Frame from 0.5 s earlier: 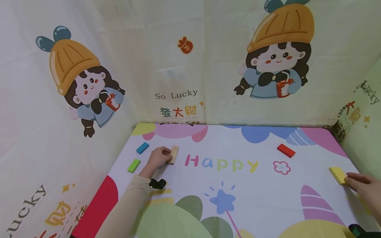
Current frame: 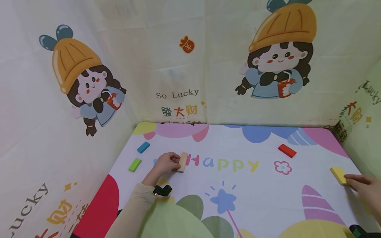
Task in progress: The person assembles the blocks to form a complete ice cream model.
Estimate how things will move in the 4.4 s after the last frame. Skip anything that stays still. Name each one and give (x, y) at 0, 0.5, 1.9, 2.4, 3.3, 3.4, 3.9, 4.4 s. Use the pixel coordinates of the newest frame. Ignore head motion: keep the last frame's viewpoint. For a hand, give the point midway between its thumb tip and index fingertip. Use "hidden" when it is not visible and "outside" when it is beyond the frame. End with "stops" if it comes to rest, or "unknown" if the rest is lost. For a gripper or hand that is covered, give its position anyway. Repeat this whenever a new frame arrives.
plain wooden block: (183, 162) (192, 168) (221, 187) (227, 192) stops
yellow block: hidden hidden (287, 172) (265, 167) (236, 167) (235, 167) (229, 170) (229, 173)
left hand: (179, 164) (189, 170) (221, 192) (227, 196) (229, 197) (230, 199) stops

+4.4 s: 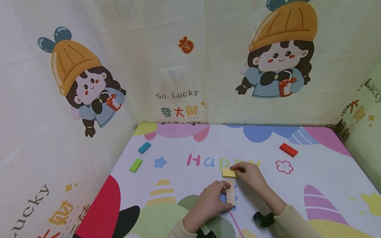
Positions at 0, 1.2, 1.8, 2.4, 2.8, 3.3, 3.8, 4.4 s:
red block: (289, 150) (289, 150) (289, 150) (289, 150) (288, 150) (288, 150) (284, 151) (274, 151)
right hand: (234, 172) (234, 174) (256, 172) (295, 163) (302, 155) (300, 151) (296, 151) (284, 151)

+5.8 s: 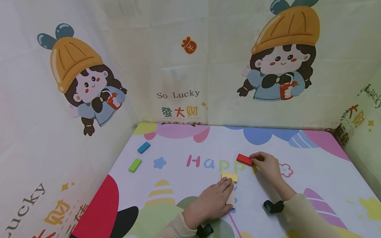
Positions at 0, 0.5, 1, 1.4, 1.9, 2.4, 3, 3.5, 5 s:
red block: (245, 160) (237, 163) (231, 166) (229, 169) stops
right hand: (253, 160) (245, 162) (238, 165) (236, 167) (233, 168) (232, 170) (233, 176) (230, 194) (229, 195)

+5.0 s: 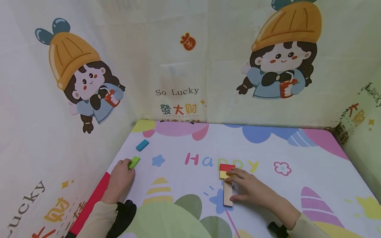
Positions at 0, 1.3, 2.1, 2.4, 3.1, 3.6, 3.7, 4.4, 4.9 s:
green block: (135, 162) (152, 160) (168, 158) (173, 158) (186, 156) (195, 156) (197, 155) (213, 156) (222, 156)
left hand: (130, 168) (147, 163) (163, 161) (168, 160) (181, 160) (191, 158) (193, 158) (209, 158) (218, 158)

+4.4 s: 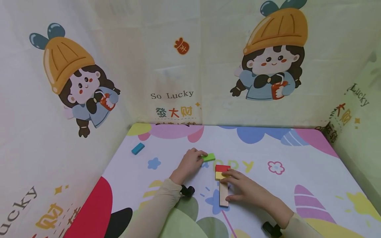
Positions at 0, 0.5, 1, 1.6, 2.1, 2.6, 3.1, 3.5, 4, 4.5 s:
green block: (208, 157) (217, 157) (222, 160) stops
left hand: (205, 159) (213, 159) (218, 160) (219, 162) (219, 163) (205, 163) (180, 160) (169, 160) (156, 155) (139, 150)

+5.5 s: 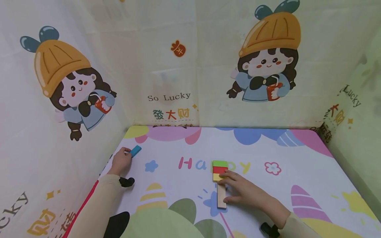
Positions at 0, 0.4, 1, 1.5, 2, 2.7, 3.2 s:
blue block: (136, 151) (139, 151) (148, 149) (159, 148) (173, 147) (194, 148) (206, 150)
left hand: (126, 154) (130, 155) (140, 152) (152, 150) (166, 149) (188, 148) (200, 150)

